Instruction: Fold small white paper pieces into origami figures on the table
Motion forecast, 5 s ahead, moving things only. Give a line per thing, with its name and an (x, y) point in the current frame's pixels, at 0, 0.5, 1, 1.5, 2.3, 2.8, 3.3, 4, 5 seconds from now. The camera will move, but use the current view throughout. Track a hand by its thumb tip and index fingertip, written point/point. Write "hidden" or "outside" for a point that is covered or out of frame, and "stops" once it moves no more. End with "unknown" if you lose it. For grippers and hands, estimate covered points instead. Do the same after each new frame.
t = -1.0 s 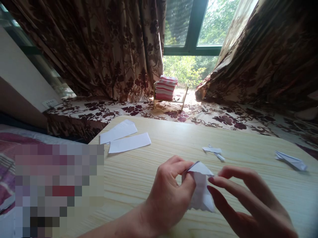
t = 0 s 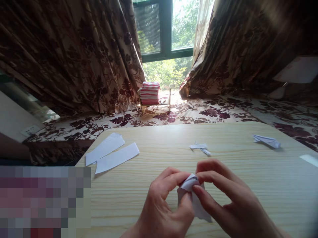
white paper piece with a jagged edge: (194, 196) (197, 194) (201, 194) (194, 184) (190, 187) (193, 195) (196, 197) (203, 210) (206, 207)
left hand: (189, 190)/(201, 186) (190, 181)/(201, 188) (195, 186)/(207, 182) (190, 184)/(199, 183) (185, 180)/(197, 187) (184, 180)/(195, 185) (187, 183)/(197, 184) (193, 188)/(205, 193) (198, 203)/(210, 193)
right hand: (199, 185)/(196, 188) (206, 185)/(201, 191) (204, 187)/(198, 192) (203, 186)/(195, 190) (197, 186)/(194, 190) (196, 184)/(195, 193) (193, 181)/(195, 190) (192, 187)/(194, 196) (196, 177)/(200, 195)

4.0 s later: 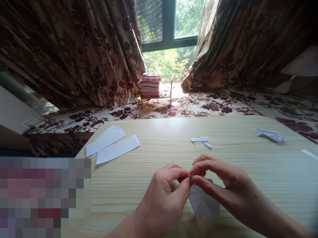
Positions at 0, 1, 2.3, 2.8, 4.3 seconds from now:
white paper piece with a jagged edge: (203, 199) (206, 197) (200, 191) (201, 190) (195, 203)
left hand: (194, 179)/(206, 183) (198, 193)/(211, 184) (189, 174)/(192, 180) (188, 176)/(194, 180) (185, 179)/(193, 194)
right hand: (193, 177)/(194, 186) (197, 168)/(201, 185) (206, 166)/(199, 166) (204, 174)/(200, 147) (198, 180)/(191, 179)

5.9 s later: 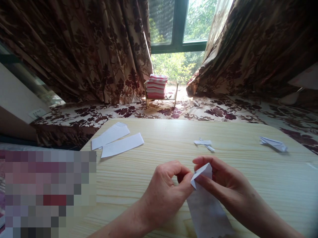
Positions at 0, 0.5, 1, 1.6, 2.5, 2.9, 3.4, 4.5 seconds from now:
white paper piece with a jagged edge: (206, 204) (204, 201) (209, 197) (203, 190) (205, 190) (201, 190) (202, 186) (205, 186)
left hand: (196, 176)/(196, 189) (195, 175)/(198, 184) (202, 179)/(206, 185) (195, 175)/(205, 178) (191, 181)/(206, 194) (194, 175)/(207, 181) (198, 172)/(206, 178) (196, 177)/(197, 173)
right hand: (195, 175)/(193, 166) (195, 175)/(192, 170) (195, 175)/(196, 176) (196, 174)/(195, 177) (196, 170)/(203, 176) (194, 171)/(202, 181) (206, 175)/(204, 176) (211, 179)/(200, 175)

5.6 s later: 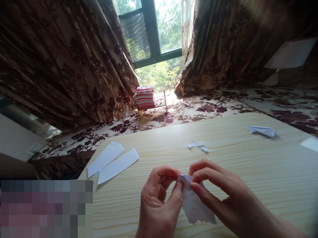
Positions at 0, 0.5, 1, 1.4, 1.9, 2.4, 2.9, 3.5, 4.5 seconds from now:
white paper piece with a jagged edge: (194, 200) (192, 203) (192, 204) (198, 205) (200, 209) (207, 220) (196, 206) (196, 208) (200, 186)
left hand: (184, 182)/(179, 178) (184, 178)/(187, 180) (182, 177)/(190, 179) (185, 178)/(192, 180) (188, 185)/(195, 195) (190, 187)/(195, 209) (185, 180)/(190, 189) (183, 179)/(184, 191) (189, 181)/(190, 188)
right hand: (195, 185)/(196, 193) (194, 183)/(195, 192) (192, 182)/(194, 191) (188, 182)/(196, 196) (190, 180)/(195, 192) (189, 182)/(201, 196) (190, 178)/(198, 193) (189, 182)/(198, 195) (194, 175)/(192, 178)

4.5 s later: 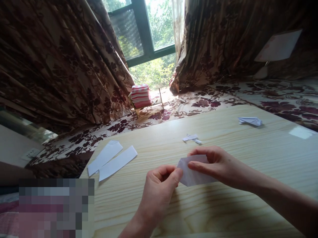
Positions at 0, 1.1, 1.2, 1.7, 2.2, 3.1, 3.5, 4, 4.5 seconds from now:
white paper piece with a jagged edge: (193, 172) (183, 164) (182, 167) (181, 178) (179, 177) (178, 179) stops
left hand: (183, 168)/(184, 175) (180, 164)/(181, 167) (179, 165)/(179, 170) (173, 172)/(175, 180) (187, 199)/(184, 181) (184, 197)/(182, 182) (184, 198)/(181, 185) (184, 197)/(181, 179) (182, 196)/(184, 184)
right hand: (186, 163)/(186, 166) (182, 175)/(183, 185) (183, 178)/(184, 187) (183, 175)/(198, 184) (186, 176)/(195, 185) (184, 177)/(187, 183) (188, 181)/(181, 182) (189, 184)/(190, 191) (196, 182)/(190, 192)

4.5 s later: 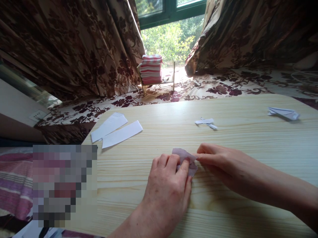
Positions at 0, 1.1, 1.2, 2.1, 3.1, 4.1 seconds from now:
white paper piece with a jagged edge: (185, 161) (187, 164) (188, 164) (187, 164) (186, 168) (188, 169)
left hand: (189, 175)/(191, 164) (188, 175)/(190, 165) (188, 176)/(190, 165) (190, 175)/(190, 168) (174, 158)/(180, 161) (179, 159)/(184, 162)
right hand: (205, 164)/(197, 172) (196, 162)/(186, 164) (197, 161)/(188, 164) (199, 168)/(193, 169) (204, 170)/(194, 170) (205, 169)/(196, 171)

